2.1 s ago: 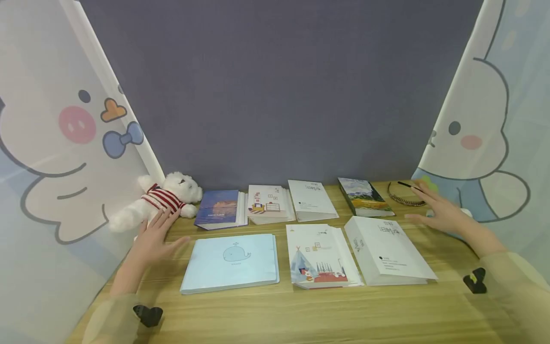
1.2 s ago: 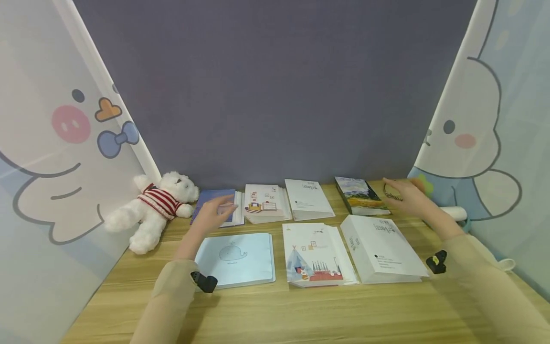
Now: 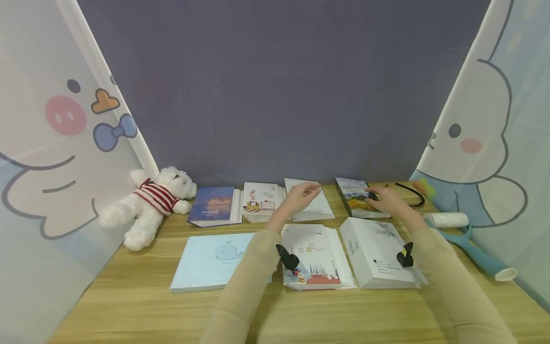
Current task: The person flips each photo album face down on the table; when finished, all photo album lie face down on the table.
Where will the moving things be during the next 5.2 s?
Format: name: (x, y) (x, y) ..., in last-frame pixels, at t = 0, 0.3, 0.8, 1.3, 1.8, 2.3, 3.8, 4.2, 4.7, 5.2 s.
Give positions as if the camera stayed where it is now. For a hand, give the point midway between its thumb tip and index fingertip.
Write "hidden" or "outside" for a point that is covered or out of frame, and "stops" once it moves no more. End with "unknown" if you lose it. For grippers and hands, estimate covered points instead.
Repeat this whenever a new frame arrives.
green album with landscape painting cover: (361, 197) (361, 197) (361, 197) (361, 197) (356, 198) (358, 195) (347, 185) (346, 185) (351, 187) (354, 188)
left hand: (322, 189) (332, 193) (344, 200) (350, 207) (348, 211) (348, 208) (344, 200) (346, 202) (350, 207) (354, 211)
right hand: (369, 195) (366, 199) (362, 207) (360, 210) (358, 212) (359, 208) (355, 184) (356, 182) (366, 182) (366, 186)

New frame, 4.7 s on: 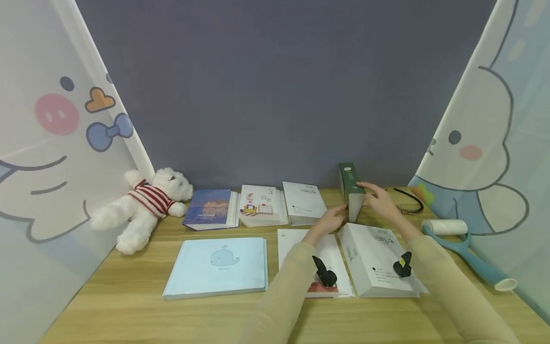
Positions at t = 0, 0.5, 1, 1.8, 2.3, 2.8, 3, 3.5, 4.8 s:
green album with landscape painting cover: (351, 191) (353, 192) (354, 194) (358, 202) stops
left hand: (349, 212) (353, 216) (351, 219) (349, 221) (347, 218) (347, 216) (341, 213) (314, 201) (288, 211)
right hand: (365, 187) (365, 190) (375, 195) (381, 210) (379, 212) (379, 208) (372, 202) (345, 195) (304, 207)

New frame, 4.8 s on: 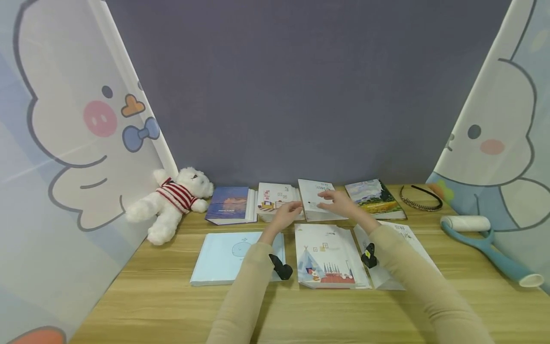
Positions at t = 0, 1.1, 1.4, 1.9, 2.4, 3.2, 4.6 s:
small white album with black text: (321, 200) (321, 200) (321, 200) (322, 199) (322, 194) (318, 192) (317, 190)
right hand: (319, 202) (315, 213) (315, 214) (316, 206) (321, 197) (317, 191) (322, 186)

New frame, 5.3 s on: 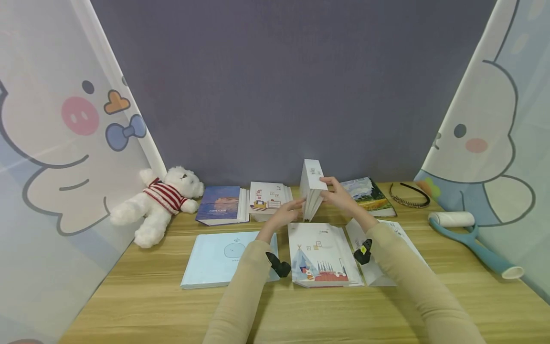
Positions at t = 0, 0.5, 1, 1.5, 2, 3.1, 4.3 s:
left hand: (304, 206) (305, 212) (304, 215) (304, 216) (302, 217) (302, 216) (276, 201)
right hand: (321, 186) (323, 184) (330, 190) (338, 196) (339, 198) (336, 202) (304, 194)

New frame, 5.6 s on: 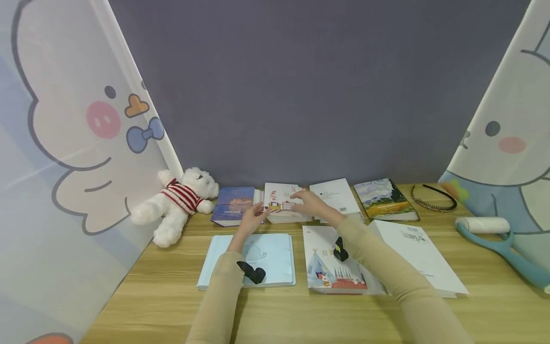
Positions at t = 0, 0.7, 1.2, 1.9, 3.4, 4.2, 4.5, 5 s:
small pale pink album with cartoon cover: (285, 202) (285, 202) (285, 202) (285, 198) (284, 193) (280, 191) stops
left hand: (264, 209) (266, 213) (265, 214) (266, 205) (267, 197) stops
right hand: (289, 205) (288, 217) (290, 218) (289, 211) (282, 199) (278, 195) (277, 189) (277, 188)

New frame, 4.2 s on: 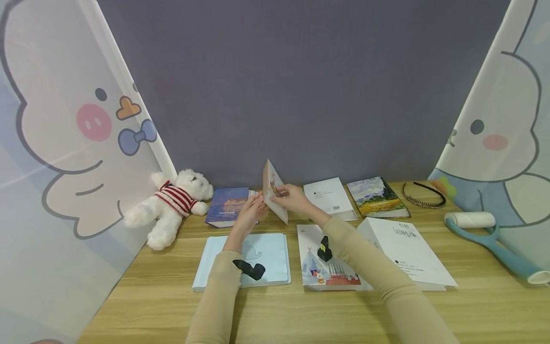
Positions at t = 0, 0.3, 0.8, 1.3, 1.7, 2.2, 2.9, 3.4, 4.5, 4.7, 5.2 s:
small pale pink album with cartoon cover: (274, 191) (270, 190) (271, 191) (275, 193) (279, 195) (281, 198) (282, 203) stops
left hand: (261, 195) (261, 191) (262, 193) (264, 201) (266, 206) (266, 211) (266, 211) (266, 214) (271, 215) (269, 214) (255, 207)
right hand: (272, 195) (272, 189) (271, 188) (276, 188) (281, 191) (289, 198) (295, 209) (295, 210) (296, 211) (296, 211) (288, 203)

